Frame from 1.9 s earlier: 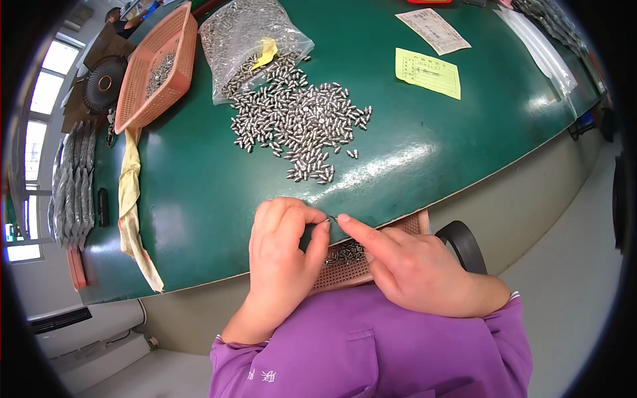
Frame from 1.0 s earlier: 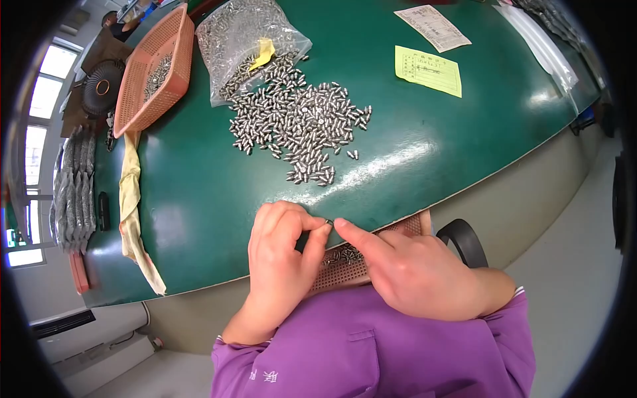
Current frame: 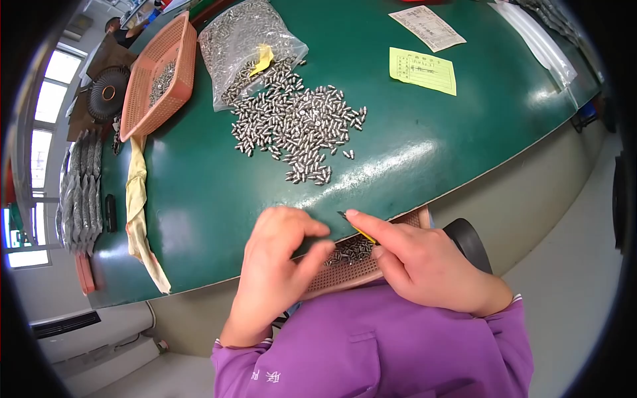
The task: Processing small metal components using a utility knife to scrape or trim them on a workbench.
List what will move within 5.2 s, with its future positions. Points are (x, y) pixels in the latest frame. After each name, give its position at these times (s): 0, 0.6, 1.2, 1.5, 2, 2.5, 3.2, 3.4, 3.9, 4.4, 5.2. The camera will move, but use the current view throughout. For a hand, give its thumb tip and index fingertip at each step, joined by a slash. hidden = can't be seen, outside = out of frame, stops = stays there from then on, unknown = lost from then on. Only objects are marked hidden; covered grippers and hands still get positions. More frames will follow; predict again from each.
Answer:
yellow utility knife: (362, 232) (340, 216) (331, 217) (332, 218) (360, 233) (329, 217) (327, 216) (357, 236) (359, 234) (358, 230) (330, 222)
small metal component: hidden hidden hidden hidden (300, 183) (321, 215) (323, 217) hidden hidden hidden hidden
small metal component: hidden hidden hidden hidden hidden hidden hidden hidden (297, 194) (293, 217) (319, 223)
left hand: (323, 236)/(318, 228) (317, 220)/(317, 213) (318, 224)/(309, 202) (323, 236)/(317, 212) (293, 191)/(289, 188) (314, 223)/(308, 221) (315, 224)/(311, 220) (320, 235)/(317, 228) (292, 200)/(285, 198) (289, 222)/(285, 217) (314, 229)/(310, 223)
right hand: (379, 254)/(354, 212) (375, 257)/(350, 213) (372, 258)/(343, 216) (373, 256)/(345, 215) (379, 255)/(352, 211) (371, 257)/(340, 216) (368, 257)/(340, 214) (373, 254)/(346, 212) (377, 256)/(350, 210) (375, 252)/(349, 208) (368, 260)/(340, 218)

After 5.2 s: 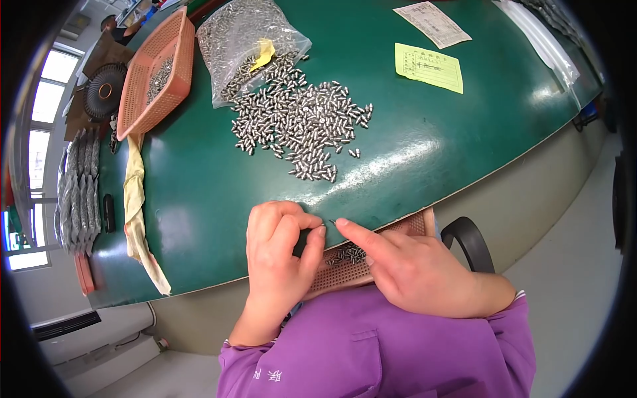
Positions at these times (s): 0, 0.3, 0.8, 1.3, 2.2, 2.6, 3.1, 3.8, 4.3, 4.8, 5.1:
yellow utility knife: (334, 223) (330, 225) (328, 227) (376, 229) (386, 223) (374, 235) (332, 224) (321, 224) (359, 236) (382, 230) (374, 237)
small metal component: hidden hidden hidden hidden (296, 176) (295, 210) (313, 226) (316, 224) hidden hidden hidden
left hand: (317, 230)/(313, 224) (317, 232)/(311, 228) (318, 233)/(312, 229) (298, 227)/(294, 199) (287, 184)/(282, 178) (290, 213)/(287, 208) (308, 231)/(303, 225) (308, 232)/(304, 230) (313, 247)/(312, 225) (248, 203)/(237, 197) (292, 187)/(284, 178)
right hand: (373, 262)/(345, 220) (366, 264)/(341, 223) (369, 265)/(341, 224) (393, 248)/(365, 204) (393, 234)/(367, 195) (384, 249)/(355, 212) (375, 257)/(341, 221) (363, 262)/(331, 220) (376, 254)/(346, 213) (390, 244)/(363, 200) (387, 251)/(358, 209)

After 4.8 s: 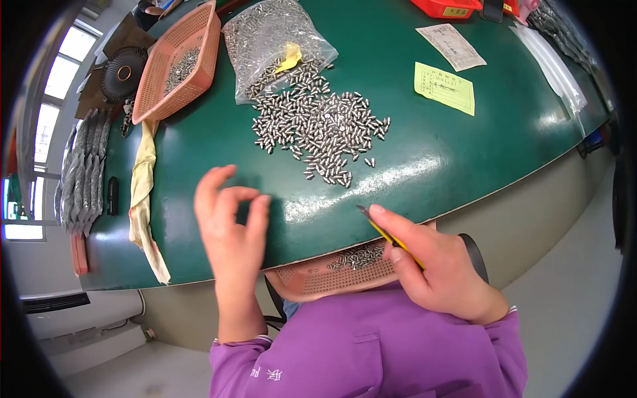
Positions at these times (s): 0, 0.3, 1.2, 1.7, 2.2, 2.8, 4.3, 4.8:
yellow utility knife: (389, 237) (381, 243) (338, 226) (338, 226) (337, 226) (374, 241) (370, 239) (341, 222)
small metal component: hidden (308, 180) (331, 225) (331, 225) (331, 225) hidden hidden hidden
small metal component: hidden hidden hidden hidden hidden (305, 176) (329, 219) (329, 218)
left hand: (257, 201)/(248, 194) (303, 190)/(297, 181) (321, 231)/(317, 229) (320, 230)/(316, 229) (322, 230)/(318, 230) (297, 183)/(295, 176) (323, 224)/(317, 224) (321, 222)/(315, 224)
right hand: (395, 251)/(374, 207) (391, 258)/(368, 215) (371, 268)/(349, 223) (373, 268)/(350, 225) (371, 268)/(349, 224) (388, 263)/(365, 218) (383, 258)/(365, 218) (372, 261)/(354, 219)

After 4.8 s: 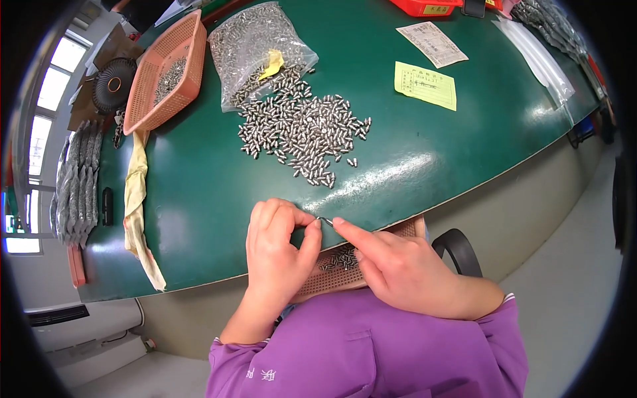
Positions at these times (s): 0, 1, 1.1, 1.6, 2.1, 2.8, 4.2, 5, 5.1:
yellow utility knife: (329, 222) (330, 223) (357, 235) (364, 239) (352, 238) (331, 225) (421, 229) (417, 235) (418, 235)
pink plastic basket: (338, 271) (338, 271) (338, 271) (338, 271) (338, 271) (338, 271) (335, 245) (336, 240) (336, 239)
small metal component: (318, 219) (324, 230) (333, 250) hidden hidden hidden hidden hidden hidden
small metal component: hidden hidden hidden (301, 176) (321, 221) (326, 223) hidden hidden hidden
left hand: (311, 223)/(305, 225) (317, 238)/(313, 235) (315, 236)/(311, 229) (294, 182)/(290, 179) (314, 226)/(310, 224) (317, 228)/(311, 229) (273, 254)/(261, 265) (274, 249)/(263, 254) (273, 248)/(263, 253)
right hand: (362, 259)/(341, 218) (365, 260)/(342, 219) (371, 256)/(349, 214) (377, 254)/(356, 221) (372, 259)/(346, 221) (366, 260)/(340, 222) (403, 232)/(417, 221) (401, 236)/(414, 228) (401, 235)/(414, 227)

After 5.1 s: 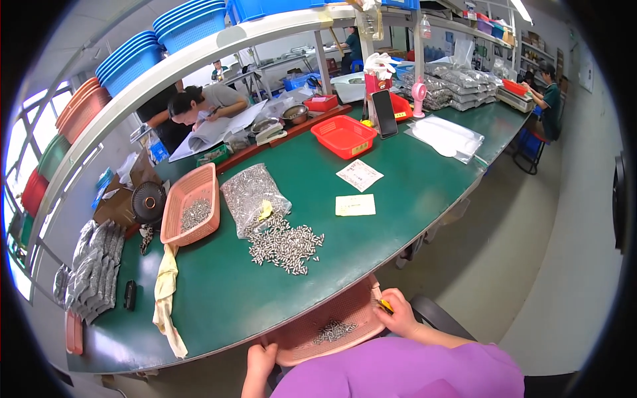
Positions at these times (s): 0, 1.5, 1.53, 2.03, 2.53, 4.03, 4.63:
yellow utility knife: (385, 305) (358, 283) (358, 283) (339, 295) (315, 299) (325, 291) (318, 291)
small metal component: hidden (256, 262) (256, 263) (270, 287) (309, 300) hidden hidden
left hand: (275, 340)/(267, 347) (249, 270)/(248, 264) (250, 270)/(249, 264) (267, 288)/(264, 284) (306, 306)/(301, 302) (306, 296)/(304, 290) (309, 301)/(306, 294)
right hand: (372, 309)/(380, 301) (361, 289)/(343, 282) (359, 291)/(341, 282) (348, 310)/(329, 282) (345, 318)/(319, 292) (349, 309)/(327, 286) (348, 310)/(322, 286)

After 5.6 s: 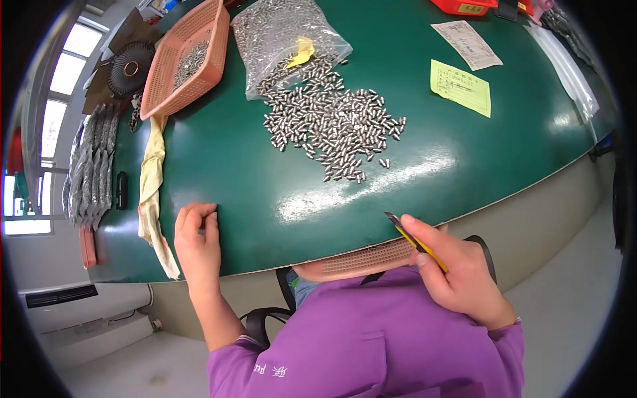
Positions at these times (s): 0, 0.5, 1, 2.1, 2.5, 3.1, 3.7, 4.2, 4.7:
yellow utility knife: (416, 242) (373, 225) (369, 224) (385, 236) (366, 223) (358, 221) (382, 234) (362, 220) (358, 218)
small metal component: (216, 209) (367, 221) (357, 222) hidden hidden hidden hidden hidden hidden
small metal component: hidden hidden hidden (328, 182) (350, 220) (350, 219) hidden hidden hidden
small metal component: hidden hidden hidden hidden hidden hidden (334, 182) (353, 216) (353, 216)
left hand: (212, 215)/(211, 209) (360, 228)/(362, 215) (347, 228)/(348, 219) (323, 193)/(316, 182) (343, 223)/(347, 215) (340, 225)/(335, 199) (329, 194)/(326, 185) (342, 223)/(340, 219) (344, 221)/(341, 219)
right hand: (421, 255)/(406, 218) (407, 263)/(385, 225) (405, 264)/(383, 222) (400, 263)/(386, 217) (401, 265)/(380, 220) (393, 271)/(372, 222) (404, 261)/(383, 215) (400, 262)/(375, 220) (403, 263)/(374, 222)

